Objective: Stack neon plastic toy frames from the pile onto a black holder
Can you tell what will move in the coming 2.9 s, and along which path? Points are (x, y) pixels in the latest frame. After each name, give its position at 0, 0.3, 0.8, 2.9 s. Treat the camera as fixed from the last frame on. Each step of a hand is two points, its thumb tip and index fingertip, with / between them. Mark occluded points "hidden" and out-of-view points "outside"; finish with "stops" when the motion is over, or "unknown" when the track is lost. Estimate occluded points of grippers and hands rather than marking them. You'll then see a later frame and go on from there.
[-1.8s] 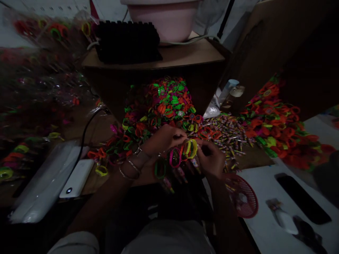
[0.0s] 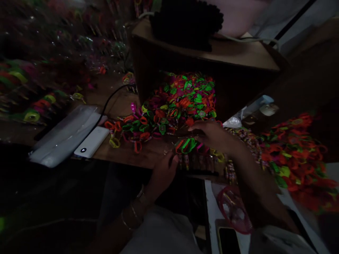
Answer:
clear bag of neon toy watches on a holder: (199, 153) (194, 150) (186, 147) hidden
left hand: (177, 156)/(179, 159) (174, 157)/(175, 161) (167, 154)/(169, 160) unknown
right hand: (196, 135)/(186, 132) (185, 134)/(178, 138) (179, 131)/(181, 132) unknown

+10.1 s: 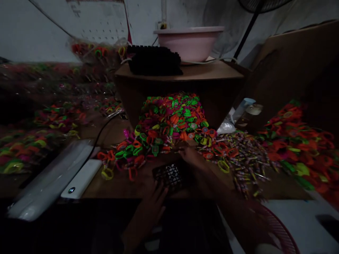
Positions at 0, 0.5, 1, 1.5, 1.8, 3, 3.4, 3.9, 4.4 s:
black perforated holder: (173, 176) (172, 178) (169, 177) (171, 177) (170, 176) (169, 181) (168, 181) (166, 185) (174, 177)
orange toy watch: hidden (187, 152) (184, 165) (169, 158) (167, 158) (162, 159) (161, 160) (147, 171) (158, 159)
green toy watch: hidden hidden hidden hidden hidden (171, 165) (167, 163) (156, 172) (166, 160)
left hand: (161, 205)/(168, 190) (165, 201)/(166, 189) (168, 187)/(168, 178) (174, 188)/(176, 184) (174, 187)/(176, 184) (159, 170)/(163, 164) (159, 169)/(162, 165) (147, 179)/(150, 176) (156, 169)/(157, 159)
right hand: (181, 150)/(180, 150) (189, 159)/(193, 156) (174, 168)/(174, 165) (165, 165)/(165, 164) (165, 167)/(165, 165) (163, 171)/(167, 170) (162, 171)/(164, 168) (163, 155)/(162, 156) (184, 169)/(185, 165)

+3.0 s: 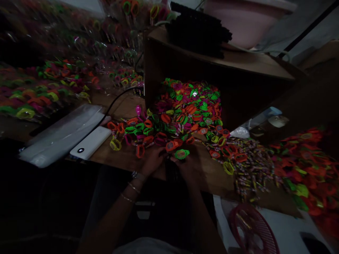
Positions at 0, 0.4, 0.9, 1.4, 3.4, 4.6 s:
orange toy watch: (173, 145) (171, 147) (156, 153) (169, 144) (167, 140) (167, 140)
green toy watch: (182, 154) (177, 151) (164, 156) (176, 147) (175, 142) (175, 142)
orange toy watch: hidden hidden hidden (198, 152) (169, 149) (168, 145)
orange toy watch: hidden hidden hidden hidden (201, 141) (174, 152)
left hand: (166, 155)/(171, 150) (166, 154)/(170, 151) (153, 160)/(156, 158) (163, 153)/(166, 144) (170, 154)/(169, 148) (169, 151)/(167, 147)
right hand: (171, 157)/(174, 156) (169, 157)/(170, 155) (171, 141)/(169, 143) (193, 161)/(193, 157) (193, 144)/(194, 142) (210, 148)/(207, 150)

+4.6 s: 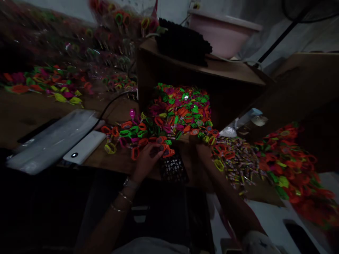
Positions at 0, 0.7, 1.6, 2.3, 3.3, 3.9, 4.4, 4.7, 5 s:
black perforated holder: (173, 168) (174, 169) (171, 164) (171, 164) (175, 170) (172, 161) (173, 159) (173, 167) (174, 169)
orange toy watch: (169, 152) (183, 145) (172, 152) stops
orange toy watch: (194, 132) (194, 132) (175, 166) (170, 164) (166, 157) stops
yellow toy watch: hidden hidden hidden hidden hidden (190, 162) (173, 161) stops
left hand: (164, 152)/(162, 149) (165, 162)/(170, 157) (146, 173)/(150, 170) (170, 168)/(171, 156) (162, 165)/(158, 157) (161, 163)/(161, 160) stops
right hand: (203, 148)/(200, 150) (187, 163)/(188, 155) (164, 165)/(167, 164) (164, 165)/(162, 165) (211, 161)/(210, 161) (174, 166)/(175, 165) (163, 169)/(162, 163) (183, 145)/(178, 140) (181, 131)/(177, 129)

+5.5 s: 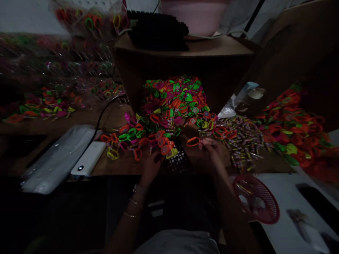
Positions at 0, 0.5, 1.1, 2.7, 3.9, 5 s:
black perforated holder: (178, 159) (175, 159) (175, 159) (178, 160) (176, 152) (176, 157)
orange toy watch: (193, 142) (202, 157) (179, 164) (171, 159) (169, 153) (168, 156)
left hand: (164, 158)/(163, 154) (153, 166)/(151, 163) (158, 170)/(157, 168) (167, 164)/(168, 160) (168, 160)/(167, 156) (166, 163)/(165, 158)
right hand: (203, 141)/(204, 141) (205, 161)/(204, 159) (169, 168)/(172, 163) (187, 135)/(188, 133) (171, 152)/(179, 147) (186, 159)/(185, 158)

